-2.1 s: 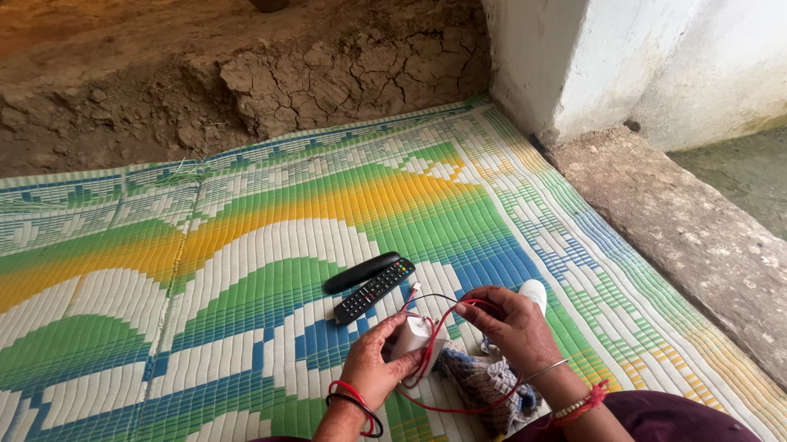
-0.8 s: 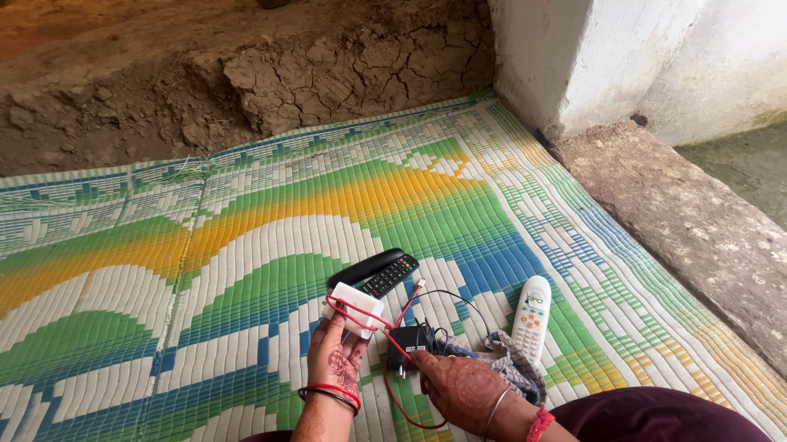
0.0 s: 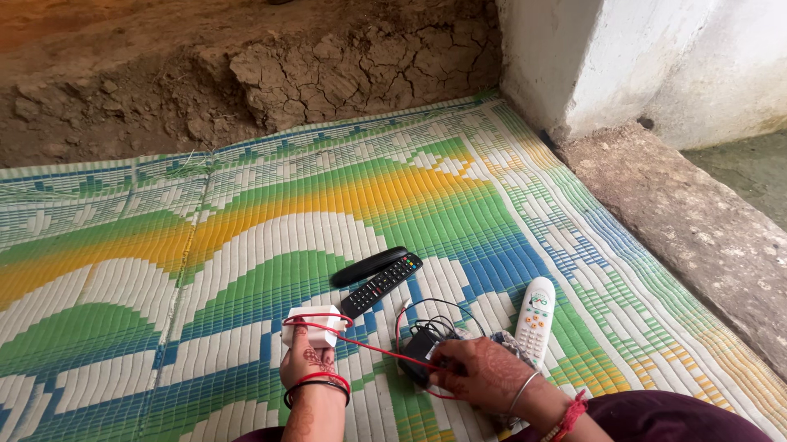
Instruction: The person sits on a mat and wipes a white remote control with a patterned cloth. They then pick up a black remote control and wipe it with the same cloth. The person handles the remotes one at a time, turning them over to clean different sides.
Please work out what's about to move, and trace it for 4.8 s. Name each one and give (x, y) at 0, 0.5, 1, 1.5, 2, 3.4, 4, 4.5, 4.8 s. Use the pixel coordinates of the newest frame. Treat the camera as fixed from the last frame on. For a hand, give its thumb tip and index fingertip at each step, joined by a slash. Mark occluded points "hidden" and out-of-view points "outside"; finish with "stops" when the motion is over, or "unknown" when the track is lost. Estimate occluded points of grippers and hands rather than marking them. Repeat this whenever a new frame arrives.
white charger with red cable: (314, 325) (311, 322) (299, 331) (394, 329) (407, 343) (374, 320) (397, 346) (423, 355) (425, 354)
black power adapter with cord: (422, 355) (451, 374) stops
left hand: (298, 326)/(308, 330) (298, 321)/(303, 322) (289, 326)/(294, 332) (400, 338)/(380, 314) (415, 344)/(396, 317) (361, 318)/(357, 310) (401, 339)/(379, 323) (414, 337)/(411, 328) (410, 329)/(420, 328)
right hand: (433, 381)/(435, 367) (484, 303)/(483, 292) (458, 382)/(449, 365) (465, 329)/(456, 329) (485, 274)/(477, 276) (422, 375)/(410, 361) (435, 379)/(428, 365) (448, 339)/(449, 326) (445, 331)/(445, 316)

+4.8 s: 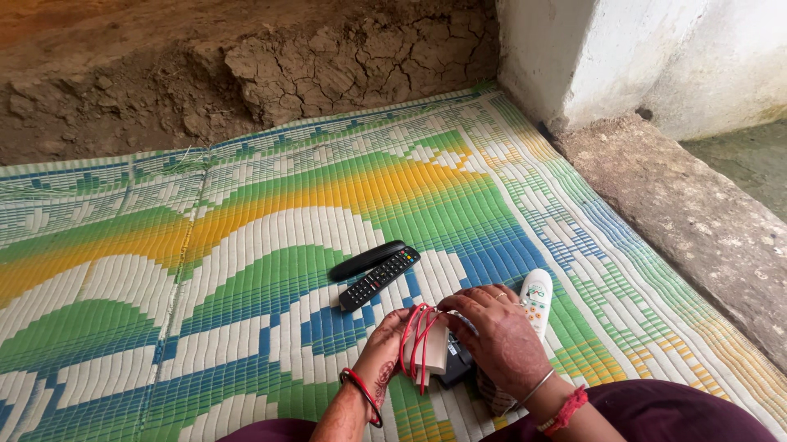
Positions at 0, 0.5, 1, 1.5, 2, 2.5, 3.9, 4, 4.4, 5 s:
white charger with red cable: (425, 343) (435, 351) (429, 350) (426, 332) (438, 333) (346, 337) outside outside hidden hidden
left hand: (411, 319)/(421, 317) (423, 316)/(437, 319) (415, 315)/(423, 315) (404, 307)/(417, 299) (431, 330)/(419, 297) (337, 327)/(360, 312) outside outside outside (219, 384)/(186, 352)
right hand: (445, 319)/(445, 305) (445, 311)/(440, 306) (430, 317)/(428, 307) (436, 325)/(425, 302) (466, 325)/(450, 300) (370, 330)/(372, 268) outside outside outside (380, 331)/(382, 322)

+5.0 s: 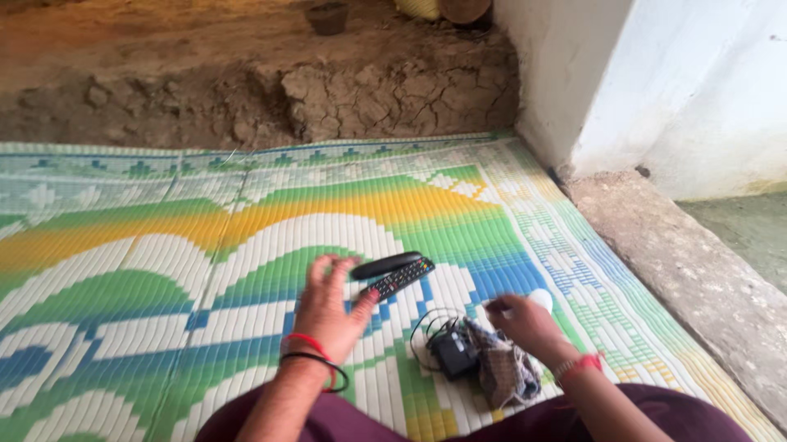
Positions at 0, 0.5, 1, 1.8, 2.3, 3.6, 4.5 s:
white remote control: (540, 301) (540, 301) (540, 301) (540, 301) (540, 301) (532, 314) (492, 351)
patterned checked cloth: (505, 371) (575, 379) (657, 367) (620, 296) (624, 303) (562, 344) (548, 365)
left hand: (374, 297)/(355, 261) (475, 307)/(461, 275) (494, 307)/(480, 274) (497, 332)/(488, 298) (491, 330)/(486, 297) (531, 321)/(534, 319) (467, 291)/(516, 321)
right hand: (491, 316)/(492, 308) (564, 365)/(559, 341) (613, 368)/(648, 332) (632, 314)/(625, 284) (628, 310)/(623, 285) (548, 313)/(566, 293) (523, 344)/(515, 329)

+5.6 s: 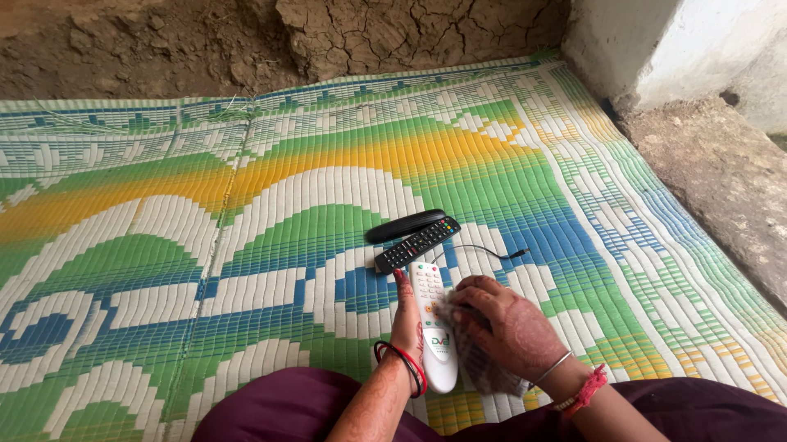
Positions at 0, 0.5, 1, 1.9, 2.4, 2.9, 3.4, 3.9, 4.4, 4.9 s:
white remote control: (433, 325) (434, 328) (438, 327) (440, 337) (442, 341) (442, 339) (446, 351) (446, 344) (442, 347) (445, 351)
patterned checked cloth: (483, 350) (481, 362) (481, 350) (482, 345) (482, 344) (507, 351) (503, 360) (506, 356) (501, 355) (497, 344)
left hand: (395, 268)/(453, 272) (401, 274)/(435, 277) (401, 274)/(455, 281) (404, 272)/(460, 288) (416, 273)/(457, 294) (412, 275)/(465, 299) (429, 280)/(471, 310) (432, 280)/(468, 308) (432, 280)/(469, 311) (439, 282)/(475, 306)
right hand: (460, 320)/(447, 299) (457, 332)/(438, 312) (455, 319)/(446, 303) (459, 303)/(456, 291) (467, 298)/(463, 283) (474, 306)/(471, 299) (474, 322)/(464, 308) (475, 315)/(468, 302) (474, 313)/(464, 299) (478, 292)/(471, 279)

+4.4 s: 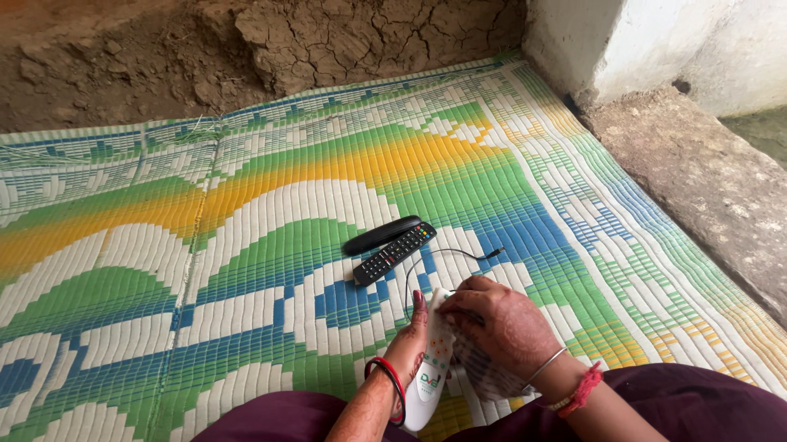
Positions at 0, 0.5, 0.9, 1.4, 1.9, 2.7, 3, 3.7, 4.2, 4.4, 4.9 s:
white remote control: (430, 357) (434, 361) (422, 344) (418, 346) (414, 352) (391, 328) (398, 348) (400, 341) (377, 322) (374, 319) (380, 316)
patterned checked cloth: (486, 362) (480, 351) (472, 352) (476, 344) (450, 395) (418, 406) (429, 388) (435, 382) (432, 358) (432, 362) (431, 355)
left hand: (415, 291)/(456, 318) (421, 292)/(461, 313) (398, 288)/(441, 296) (394, 297)/(432, 314) (388, 290)/(441, 309) (367, 288)/(391, 291) (375, 285)/(418, 304) (377, 282)/(416, 300) (343, 284)/(366, 295) (335, 284)/(358, 294) (343, 280)/(372, 287)
right hand: (456, 322)/(445, 308) (458, 301)/(451, 288) (453, 306)/(447, 291) (458, 295)/(459, 285) (418, 341)/(417, 327) (396, 385)/(391, 371) (404, 351)/(400, 335) (413, 336)/(412, 321) (395, 363)/(410, 331) stops

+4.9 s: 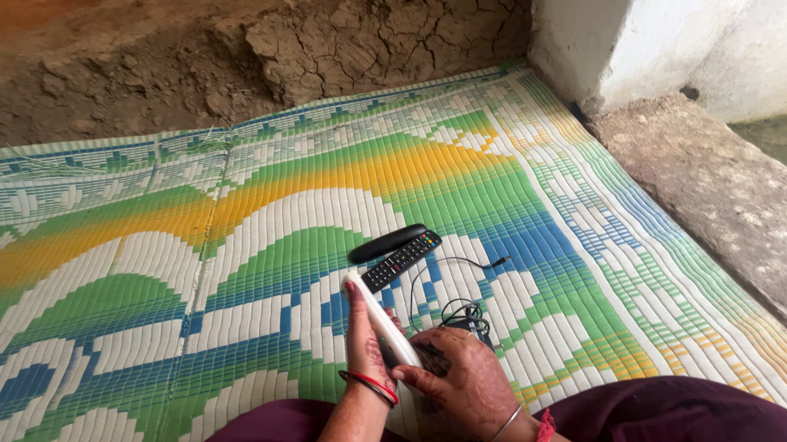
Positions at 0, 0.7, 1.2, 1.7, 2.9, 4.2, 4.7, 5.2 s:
white remote control: (384, 324) (435, 335) (433, 315) (431, 325) (459, 298) (461, 300) (446, 313) (452, 308)
patterned checked cloth: (434, 365) (481, 377) (481, 366) (488, 372) (485, 356) (490, 348) (492, 360) (506, 355)
left hand: (347, 288)/(375, 295) (431, 305)/(433, 288) (433, 301)/(431, 272) (430, 307)/(426, 289) (448, 319)/(442, 302) (433, 328)/(436, 293) (439, 327)/(437, 301) (441, 326)/(438, 299)
right hand: (397, 374)/(414, 344) (441, 314)/(448, 297) (452, 310)/(449, 276) (455, 313)/(449, 289) (495, 278)/(477, 266) (460, 322)/(453, 279) (456, 331)/(451, 299) (469, 323)/(465, 291)

